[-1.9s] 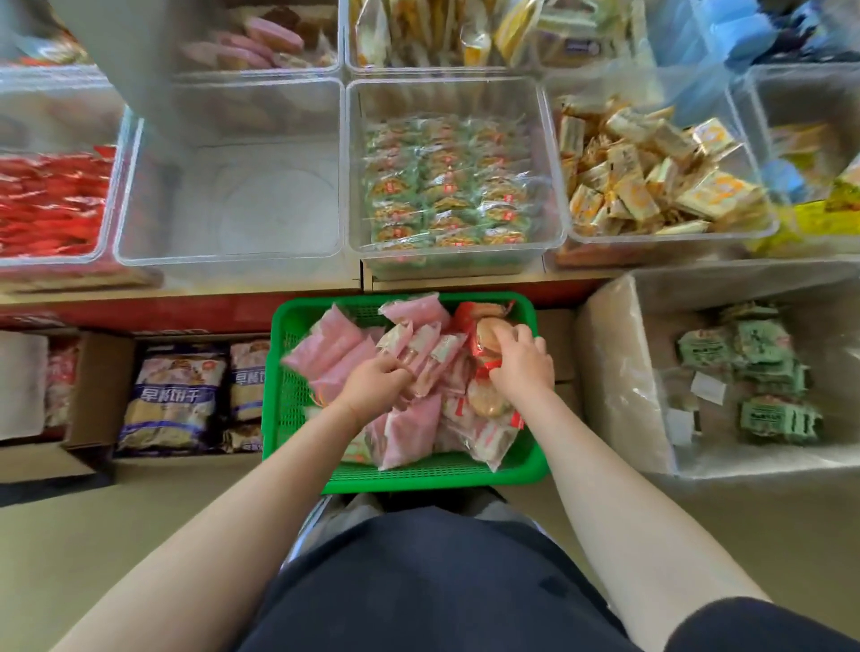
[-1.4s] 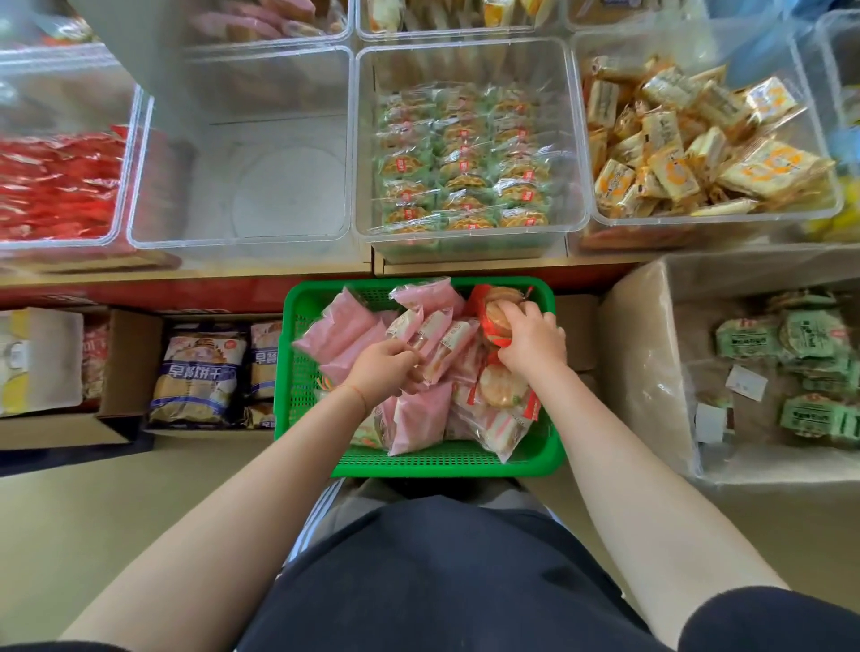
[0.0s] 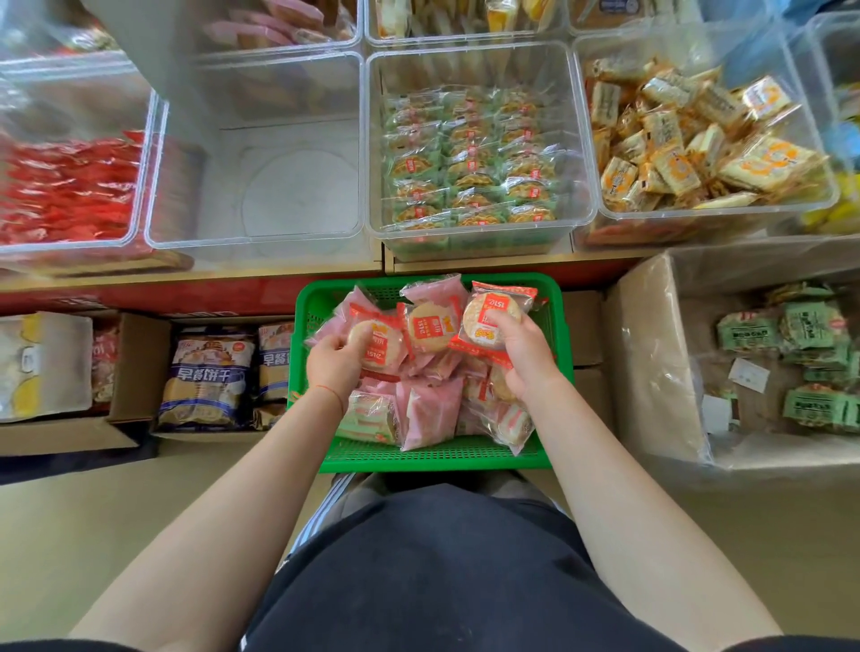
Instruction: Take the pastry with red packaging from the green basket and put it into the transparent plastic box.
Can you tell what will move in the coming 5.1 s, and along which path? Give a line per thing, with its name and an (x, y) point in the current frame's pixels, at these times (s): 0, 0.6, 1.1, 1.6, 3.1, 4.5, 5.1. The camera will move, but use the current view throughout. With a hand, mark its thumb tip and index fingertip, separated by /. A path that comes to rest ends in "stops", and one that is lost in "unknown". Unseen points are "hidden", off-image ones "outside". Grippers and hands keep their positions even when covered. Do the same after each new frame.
round pastry in red wrapper: (378, 343) (281, 339) outside outside (11, 142) (53, 133) (45, 124)
round pastry in red wrapper: (490, 321) (329, 333) outside outside hidden hidden hidden
left hand: (367, 326)/(367, 350) (277, 354)/(285, 330) outside outside outside outside outside
right hand: (484, 312)/(484, 305) (311, 345)/(323, 329) outside outside outside (47, 119)/(64, 128) (16, 154)/(37, 125)

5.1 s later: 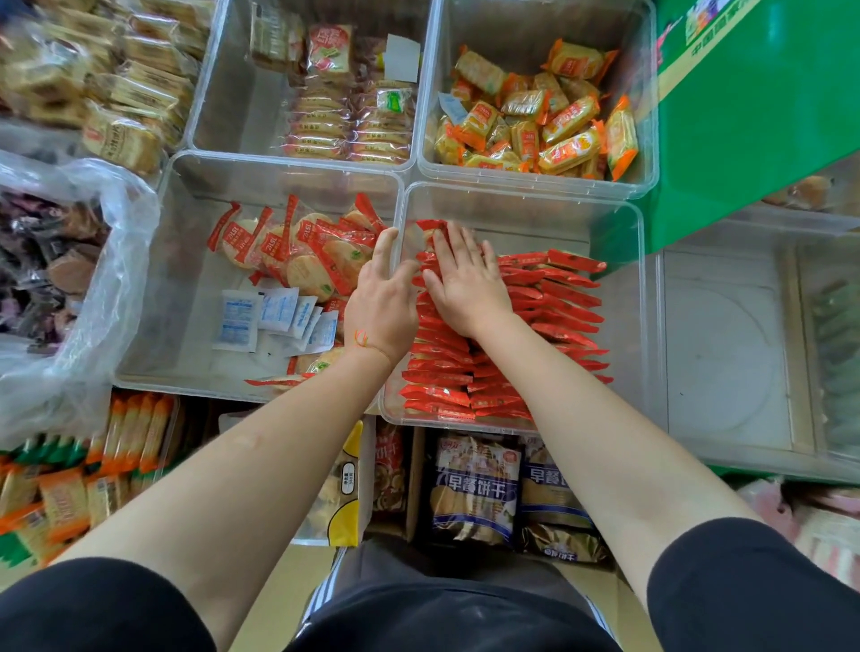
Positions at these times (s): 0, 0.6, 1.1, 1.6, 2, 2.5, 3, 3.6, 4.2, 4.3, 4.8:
round pastry in red wrapper: outside outside outside outside outside outside outside outside (780, 595) (713, 583) (465, 391)
round pastry in red wrapper: hidden hidden outside outside outside outside outside outside (845, 569) (774, 554) (600, 433)
left hand: (405, 282)/(414, 266) (459, 356)/(451, 347) (704, 572)/(680, 553) (855, 609)/(848, 607) outside outside outside outside (800, 606)/(773, 575) (727, 597)/(708, 559) (472, 394)/(444, 398)
right hand: (427, 269)/(442, 229) (510, 368)/(502, 360) (750, 567)/(728, 555) outside outside outside outside outside outside (805, 575)/(798, 547) (617, 447)/(619, 437)

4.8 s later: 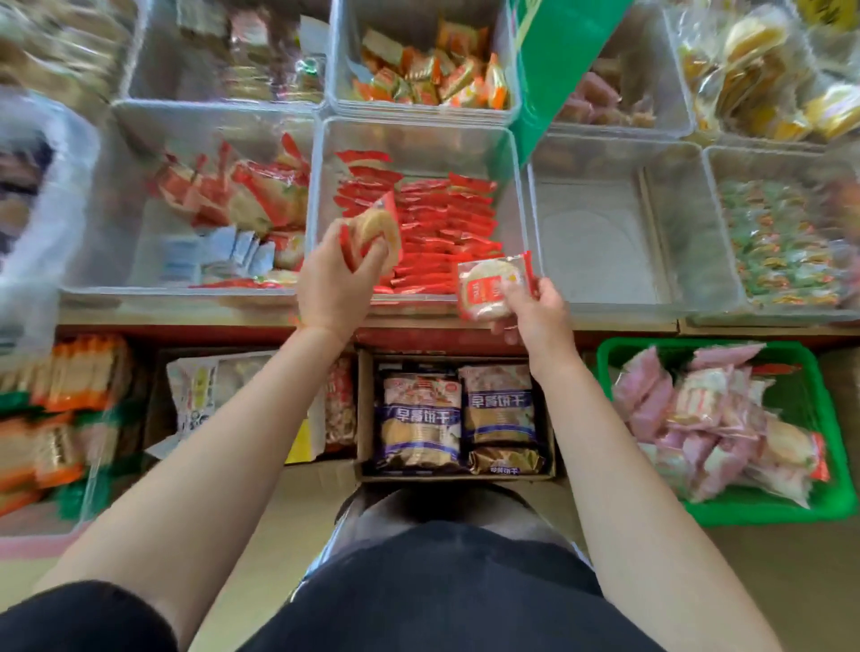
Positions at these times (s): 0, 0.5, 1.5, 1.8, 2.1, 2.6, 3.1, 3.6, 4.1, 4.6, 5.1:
round pastry in red wrapper: (374, 238) (376, 150) (377, 147) (386, 154) (436, 154) (446, 130) (425, 155) (404, 167) (423, 162) stops
round pastry in red wrapper: (493, 286) (468, 189) (411, 159) (411, 157) (412, 156) (412, 153) hidden hidden hidden hidden hidden
left hand: (380, 242)/(360, 252) (354, 177)/(354, 165) (359, 163)/(359, 159) (370, 187)/(359, 150) (376, 188)/(363, 156) (378, 187)/(368, 184) (378, 186)/(368, 188) (377, 188)/(368, 189) (376, 187)/(369, 192) stops
right hand: (502, 285)/(504, 282) (474, 195)/(474, 183) (410, 146)/(401, 115) (398, 157)/(398, 151) (438, 168)/(458, 145) (443, 128)/(449, 128) (440, 157)/(436, 144) (418, 164)/(407, 159) (425, 180)/(417, 175) (392, 197)/(402, 181) (412, 180)/(422, 161)

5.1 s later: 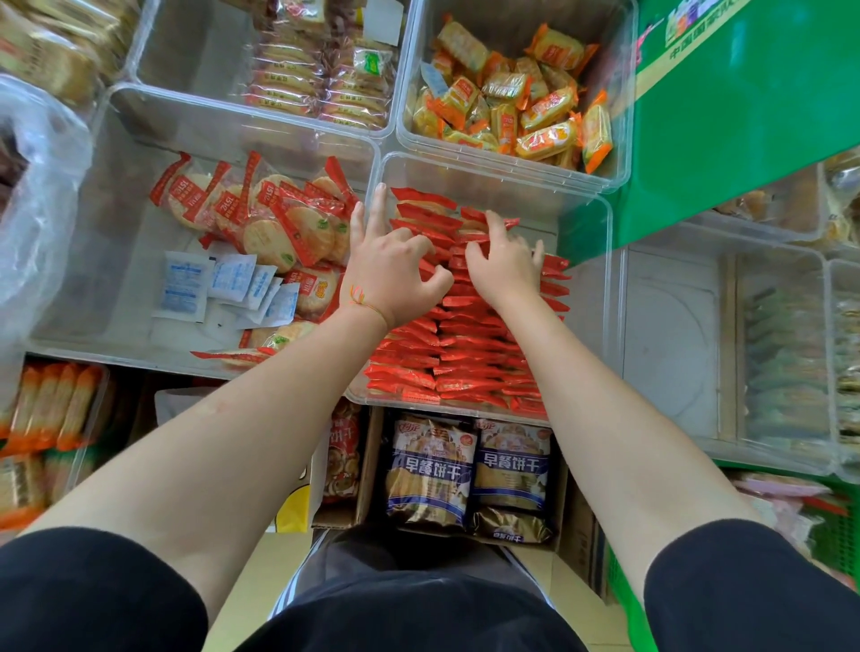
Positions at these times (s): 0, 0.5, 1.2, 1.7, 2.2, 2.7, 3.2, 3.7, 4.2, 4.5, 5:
round pastry in red wrapper: (825, 590) (825, 590) (825, 590) (825, 590) (825, 590) (834, 588) outside outside (837, 578) (823, 567) (750, 567)
round pastry in red wrapper: hidden hidden hidden (829, 508) (829, 508) (829, 508) (829, 508) (829, 508) (844, 518) outside (768, 562)
left hand: (439, 260)/(423, 261) (440, 261)/(423, 263) (438, 264)/(425, 266) (464, 288)/(453, 277) (689, 522)/(684, 526) (800, 589)/(791, 551) (841, 568)/(833, 571) (856, 572)/(831, 559) (830, 568)/(798, 549) (809, 568)/(796, 541) (739, 565)/(731, 547)
right hand: (476, 240)/(490, 213) (482, 227)/(500, 220) (443, 271)/(469, 236) (508, 348)/(497, 339) (716, 521)/(706, 507) (796, 578)/(814, 550) outside outside outside outside (787, 570)/(757, 537)

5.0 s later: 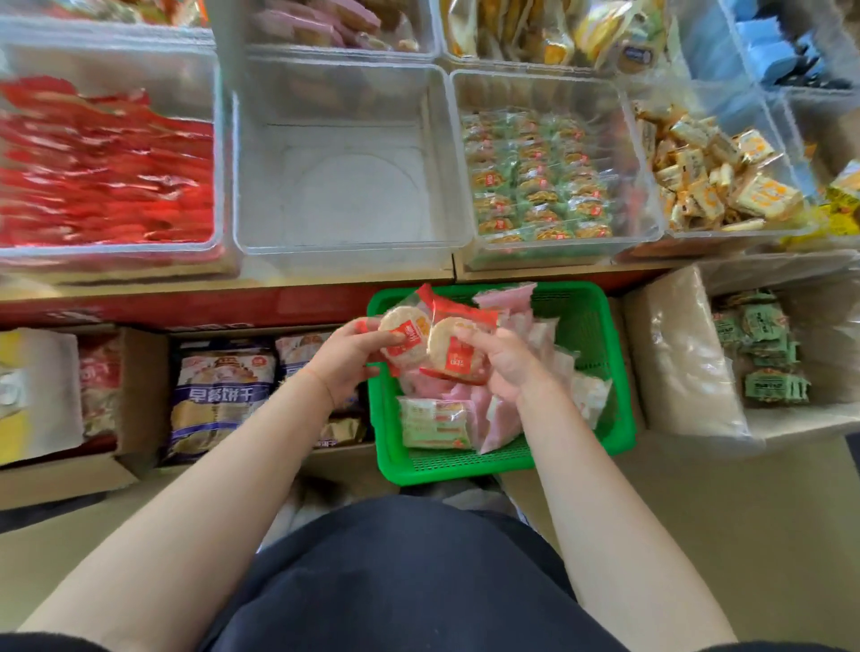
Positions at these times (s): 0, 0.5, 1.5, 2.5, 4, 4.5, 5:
round pastry in red wrapper: (404, 336) (71, 293) (57, 130) (61, 129) (174, 93) (181, 97) (188, 94)
round pastry in red wrapper: (458, 344) (184, 272) (169, 92) (194, 105) hidden hidden hidden
left hand: (404, 341)/(400, 330) (88, 299)/(83, 300) (29, 148)/(30, 131) (27, 139)/(37, 134) (34, 147)/(41, 140) (35, 146)/(40, 144) (33, 144)/(39, 146)
right hand: (447, 334)/(454, 328) (173, 254)/(183, 258) (183, 83)/(177, 82) (185, 127)/(182, 98) (186, 84)/(177, 80) (191, 92)/(197, 97) (162, 127)/(179, 99)

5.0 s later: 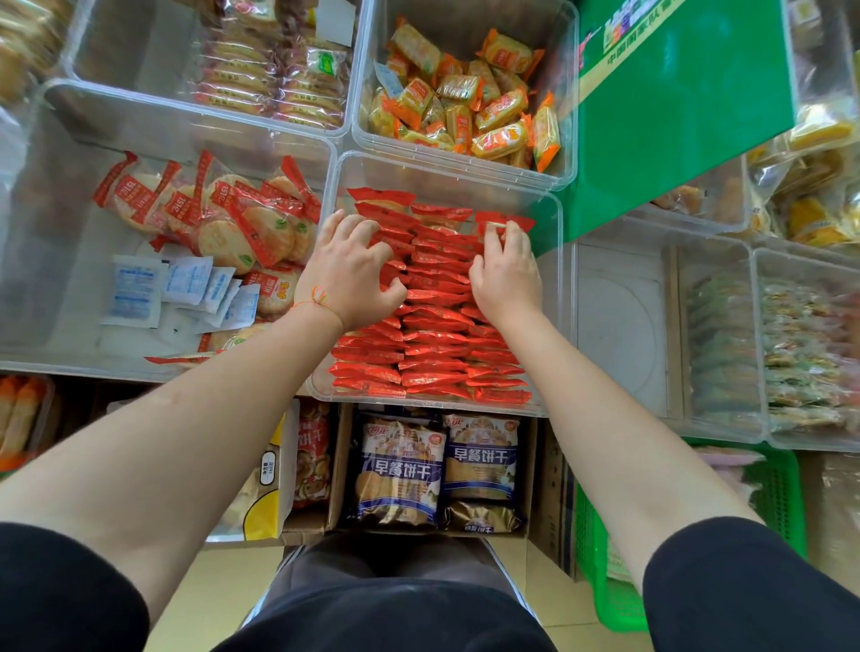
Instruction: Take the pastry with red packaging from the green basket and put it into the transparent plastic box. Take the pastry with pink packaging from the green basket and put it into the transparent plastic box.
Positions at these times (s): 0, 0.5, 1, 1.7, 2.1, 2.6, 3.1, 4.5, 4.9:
sandwich cake in pink wrapper: hidden hidden hidden hidden hidden (673, 505) (643, 469) (650, 501) (657, 496)
sandwich cake in pink wrapper: hidden hidden hidden hidden hidden (691, 540) (652, 507) (733, 545) (732, 541)
left hand: (398, 279)/(377, 264) (396, 279)/(374, 267) (398, 279)/(375, 267) (399, 279)/(376, 266) (428, 279)/(412, 275) (663, 490)/(655, 490) (640, 482)/(622, 440) (666, 493)/(666, 493) (671, 467)/(667, 480)
right hand: (482, 257)/(496, 227) (480, 252)/(490, 234) (468, 257)/(497, 229) (417, 286)/(435, 247) (508, 298)/(501, 285) (692, 465)/(704, 496) (693, 531)/(670, 478) (755, 496)/(684, 503) (763, 488)/(694, 498)

